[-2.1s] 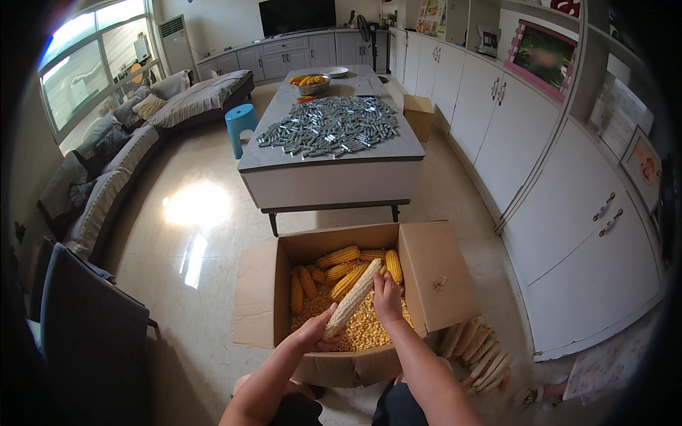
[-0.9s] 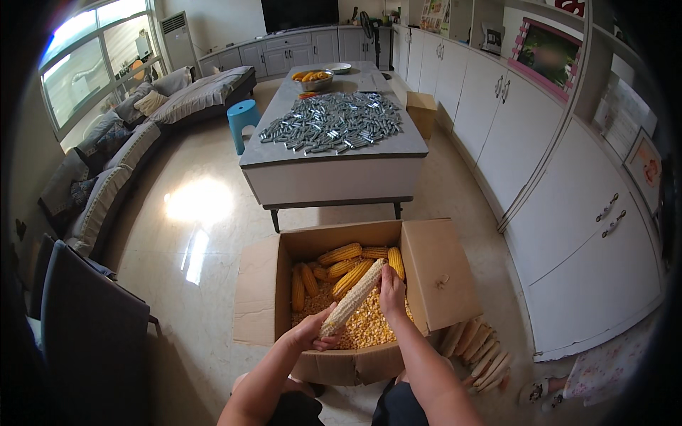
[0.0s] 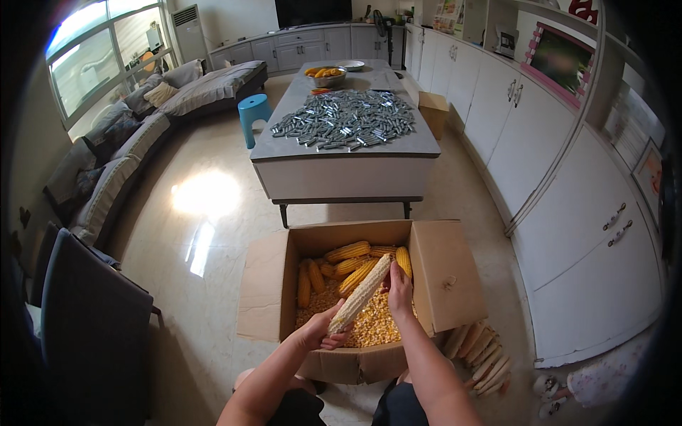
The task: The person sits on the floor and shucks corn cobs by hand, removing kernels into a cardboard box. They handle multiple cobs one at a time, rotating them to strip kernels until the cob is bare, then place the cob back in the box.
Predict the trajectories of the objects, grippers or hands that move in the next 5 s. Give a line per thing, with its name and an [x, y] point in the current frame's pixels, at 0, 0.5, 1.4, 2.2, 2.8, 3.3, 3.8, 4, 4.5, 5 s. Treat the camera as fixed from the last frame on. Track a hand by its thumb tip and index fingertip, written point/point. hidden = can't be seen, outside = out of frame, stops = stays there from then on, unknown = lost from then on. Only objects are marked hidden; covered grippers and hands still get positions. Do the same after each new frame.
bare pale corn cob: [361, 293] [331, 277] [319, 268] [238, 278] [238, 340] [250, 352] [259, 350] stops
large yellow ear of corn: [356, 277] [356, 277] [356, 277] [356, 277] [356, 277] [356, 269] [348, 297] [340, 314] [361, 297] [314, 295]
left hand: [339, 299]/[344, 329] [321, 286]/[339, 311] [336, 294]/[319, 293] [261, 291]/[256, 295] [249, 354]/[243, 357] [259, 364]/[250, 361] [254, 346]/[249, 344] [243, 343]/[235, 340] [312, 301]/[317, 307] [315, 287]/[318, 278]
right hand: [398, 262]/[384, 270] [357, 282]/[356, 285] [337, 287]/[333, 283] [369, 298]/[373, 291] [366, 312]/[371, 305] [353, 291]/[345, 283] [357, 325]/[346, 318] [349, 333]/[343, 316] [382, 294]/[393, 278] [347, 320]/[344, 308]

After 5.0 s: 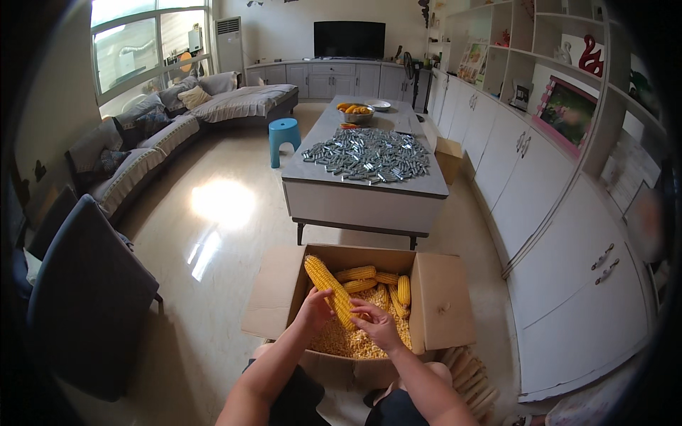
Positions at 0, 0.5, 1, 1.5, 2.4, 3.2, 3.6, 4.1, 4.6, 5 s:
large yellow ear of corn: [331, 292] [324, 294] [330, 294] [310, 297] [339, 297] [343, 319] [342, 316] [343, 314] [345, 318] [345, 321]
left hand: [329, 290]/[332, 284] [328, 304]/[329, 284] [334, 321]/[328, 289] [305, 294]/[311, 289] [328, 292]/[339, 292] [362, 326]/[355, 307] [356, 325]/[342, 310] [358, 320]/[341, 308] [360, 321]/[345, 311] [360, 326]/[344, 315]
right hand: [353, 320]/[353, 310] [347, 293]/[354, 277] [349, 282]/[356, 286] [402, 275]/[407, 286] [349, 312]/[361, 295] [358, 295]/[355, 282] [359, 286]/[353, 286] [358, 280]/[350, 283] [364, 281]/[352, 284] [363, 286]/[359, 288]

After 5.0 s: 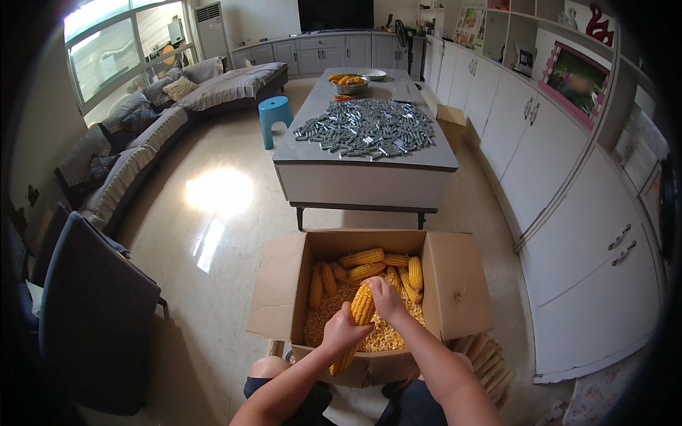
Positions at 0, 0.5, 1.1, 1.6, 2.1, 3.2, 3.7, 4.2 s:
large yellow ear of corn: [355, 324] [357, 308] [355, 314] [349, 311] [352, 315] [363, 315] stops
left hand: [372, 325]/[353, 314] [346, 282]/[358, 291] [332, 267]/[345, 269] [332, 264]/[342, 265] [334, 268]/[344, 272] [346, 272]/[349, 270] [347, 272]/[353, 273] [349, 276]/[357, 275]
right hand: [372, 280]/[368, 281] [354, 296]/[358, 292] [350, 310]/[350, 300] [345, 306]/[348, 297] [346, 313]/[352, 305] [357, 312]/[363, 303] stops

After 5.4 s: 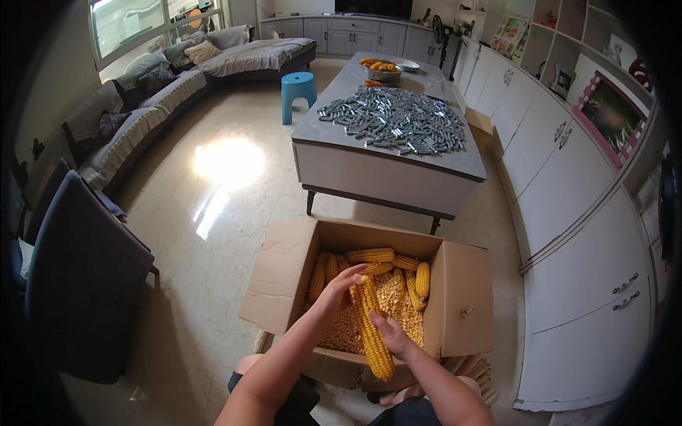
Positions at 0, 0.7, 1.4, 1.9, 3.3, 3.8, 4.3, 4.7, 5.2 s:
left hand: [354, 271]/[367, 270] [365, 281]/[370, 280] [364, 281]/[371, 279] [370, 279]/[374, 281] [368, 280]/[369, 280] [373, 280]/[372, 281] [363, 279]/[371, 279] stops

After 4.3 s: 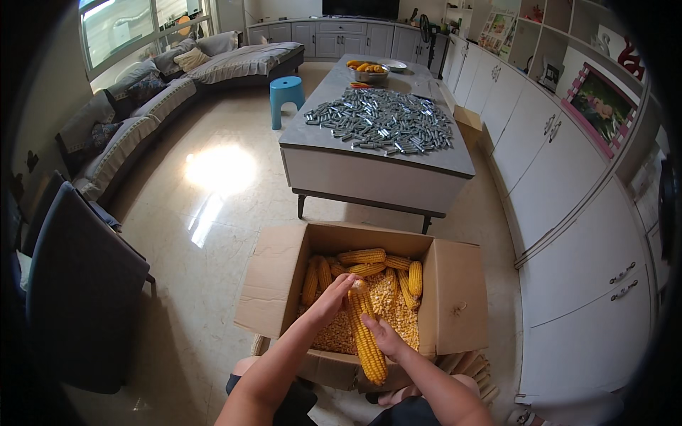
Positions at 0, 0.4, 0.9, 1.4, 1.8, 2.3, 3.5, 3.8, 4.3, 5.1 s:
large yellow ear of corn: [367, 332] [363, 332] [369, 331] [365, 329] [356, 316] [361, 318] [357, 323] [353, 318] stops
left hand: [353, 279]/[361, 280] [355, 280]/[361, 277] [357, 281]/[357, 273] [360, 280]/[364, 284] [362, 284]/[364, 295] [365, 288]/[372, 298] [356, 300]/[363, 312] [354, 298]/[361, 309] [353, 302]/[358, 310] [350, 296]/[360, 306]
right hand: [365, 317]/[357, 321] [363, 317]/[357, 315] [370, 311]/[356, 324] [368, 309]/[355, 317] [375, 290]/[381, 301] [384, 276]/[379, 271] [374, 277]/[368, 271] [377, 272]/[368, 270] [375, 274]/[364, 269] [375, 274]/[370, 267]

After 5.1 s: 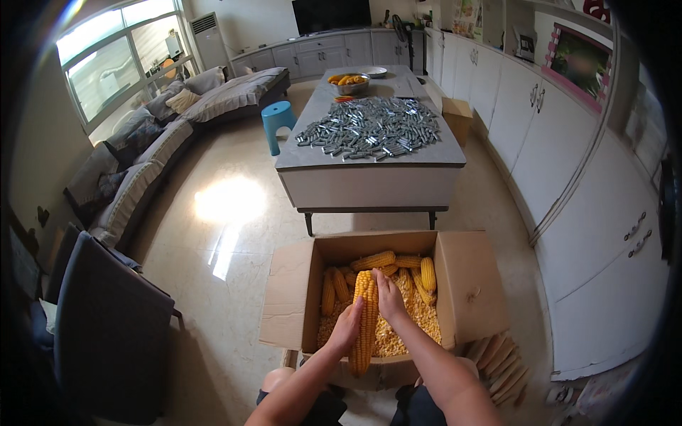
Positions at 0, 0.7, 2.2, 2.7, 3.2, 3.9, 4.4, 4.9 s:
large yellow ear of corn: [363, 322] [363, 302] [386, 310] [381, 312] stops
left hand: [358, 298]/[371, 307] [343, 274]/[337, 261] [361, 279]/[364, 275] [356, 276]/[362, 276] [360, 280]/[362, 279] stops
right hand: [379, 274]/[375, 269] [359, 315]/[375, 299] [377, 314]/[385, 307] [371, 317]/[383, 310] [369, 320]/[379, 316] [369, 324]/[386, 312] stops

